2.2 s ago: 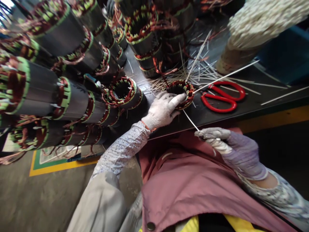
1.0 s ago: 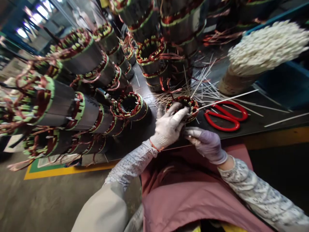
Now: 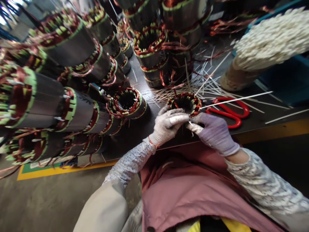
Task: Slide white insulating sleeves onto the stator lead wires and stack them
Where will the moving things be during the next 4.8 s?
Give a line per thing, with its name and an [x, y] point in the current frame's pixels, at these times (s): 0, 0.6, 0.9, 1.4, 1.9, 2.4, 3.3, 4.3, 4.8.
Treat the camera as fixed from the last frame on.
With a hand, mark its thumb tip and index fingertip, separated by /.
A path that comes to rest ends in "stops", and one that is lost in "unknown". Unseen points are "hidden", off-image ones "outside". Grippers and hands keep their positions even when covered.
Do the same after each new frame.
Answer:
copper-wound stator: [185, 107] [185, 108] [186, 109] [186, 108] [184, 105] [182, 114] [179, 119] [141, 91] [114, 97]
red-handled scissors: [223, 110] [223, 110] [223, 110] [223, 110] [223, 110] [218, 119] [220, 139] [222, 123] [222, 116]
thin white sleeve: [190, 121] [191, 120] [196, 135] [200, 137] [200, 133] [204, 127] hidden hidden hidden
thin white sleeve: [235, 100] [236, 101] [238, 102] [237, 102] [237, 96] [229, 102] [226, 112] hidden hidden
left hand: [185, 120]/[189, 120] [184, 120]/[189, 120] [184, 120]/[190, 116] [185, 122]/[191, 117] [184, 122]/[186, 120] [181, 130]/[183, 118] [176, 134]/[180, 124] [147, 113]/[152, 74] [162, 76]/[170, 33]
right hand: [185, 123]/[188, 125] [186, 121]/[191, 123] [200, 142]/[206, 147] [190, 131]/[188, 134] [188, 111]/[188, 119] [219, 118]/[217, 106] [215, 132]/[212, 121] unknown

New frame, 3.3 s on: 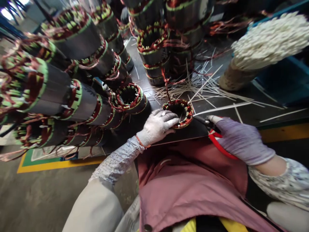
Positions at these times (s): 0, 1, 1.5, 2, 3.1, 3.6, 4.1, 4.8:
copper-wound stator: [178, 114] [142, 83] [117, 90] stops
copper-wound stator: [153, 44] [153, 44] [155, 41] [149, 29] [180, 111] [182, 113] [184, 108] [186, 106]
red-handled scissors: [216, 135] [218, 120] [219, 114] [215, 112] [220, 106] stops
left hand: [174, 129]/[178, 120] [147, 106]/[153, 68] [162, 71]/[171, 30] [166, 39]/outside [202, 152]/[213, 143] [179, 128]/[179, 120] [179, 124]/[185, 116] [187, 121]/[190, 106]

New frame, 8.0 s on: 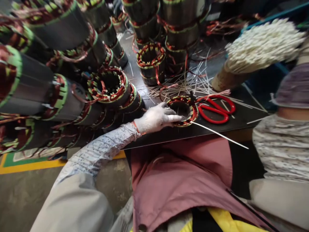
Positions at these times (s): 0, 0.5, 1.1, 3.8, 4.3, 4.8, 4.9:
thin white sleeve: [220, 135] [233, 118] [240, 106] [233, 100] [222, 88] [208, 75] [209, 74]
thin white sleeve: hidden hidden [203, 137] [215, 142] [228, 129] [232, 106] [233, 105]
left hand: [173, 125]/[184, 119] [179, 123]/[187, 117] [185, 122]/[193, 116] [170, 119]/[180, 117] [173, 127]/[183, 121] [179, 124]/[186, 118] [179, 124]/[186, 114]

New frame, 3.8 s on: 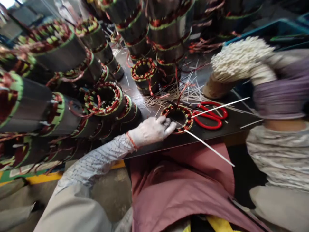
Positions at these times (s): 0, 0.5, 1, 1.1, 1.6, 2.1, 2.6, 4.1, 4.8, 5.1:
copper-wound stator: [177, 119] [176, 122] [177, 118] [178, 117] [177, 116] [177, 116] [177, 117] [175, 116] [169, 127] [169, 124]
red-handled scissors: [207, 114] [207, 114] [207, 114] [207, 114] [207, 114] [207, 114] [207, 114] [207, 114] [208, 117] [206, 155]
thin white sleeve: [221, 107] [210, 96] [196, 86] [197, 85] [193, 83] [194, 83] [193, 85] [193, 85] [181, 93] [182, 92]
thin white sleeve: [210, 148] [221, 135] [221, 113] [222, 112] [220, 109] [221, 108] [221, 111] [227, 110] [205, 121] [210, 118]
thin white sleeve: hidden hidden [189, 139] [190, 144] [188, 147] [187, 145] [181, 135] [190, 146] [189, 147] [186, 144]
left hand: [165, 127]/[175, 124] [169, 134]/[178, 129] [175, 132]/[180, 126] [174, 131]/[181, 122] [175, 130]/[181, 120] [175, 130]/[181, 120] [174, 126]/[175, 112] [177, 132]/[181, 127] [169, 141]/[172, 129] [167, 140]/[171, 129]

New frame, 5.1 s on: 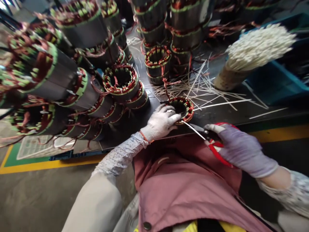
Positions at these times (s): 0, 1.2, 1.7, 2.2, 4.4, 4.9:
copper-wound stator: [180, 110] [176, 109] [130, 51] [113, 63] stops
copper-wound stator: [158, 61] [158, 61] [158, 61] [158, 61] [182, 111] [180, 111]
red-handled scissors: [215, 140] [213, 116] hidden hidden [219, 106] [219, 106]
left hand: [176, 127]/[181, 116] [180, 121]/[194, 108] [144, 90]/[158, 49] [161, 73]/[172, 50] [165, 120]/[178, 119] [170, 125]/[174, 120]
right hand: [211, 138]/[206, 126] [201, 110]/[199, 104] unknown

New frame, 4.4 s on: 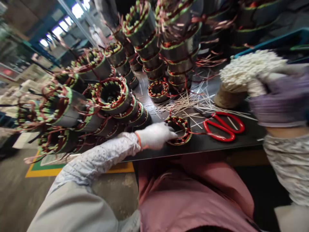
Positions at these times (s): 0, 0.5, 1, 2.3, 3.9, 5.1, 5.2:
copper-wound stator: [178, 130] [177, 130] [178, 124] [176, 124] [177, 123] [179, 123] [180, 121]
thin white sleeve: hidden hidden [196, 139] [183, 139] [197, 151] [213, 131] [222, 125]
thin white sleeve: hidden hidden hidden hidden hidden [212, 125] [195, 142]
left hand: [161, 140]/[175, 138] [167, 144]/[171, 138] [178, 140]/[178, 130] [180, 134]/[183, 135] [164, 129]/[167, 129] [175, 134]/[179, 130] [178, 135]/[182, 129]

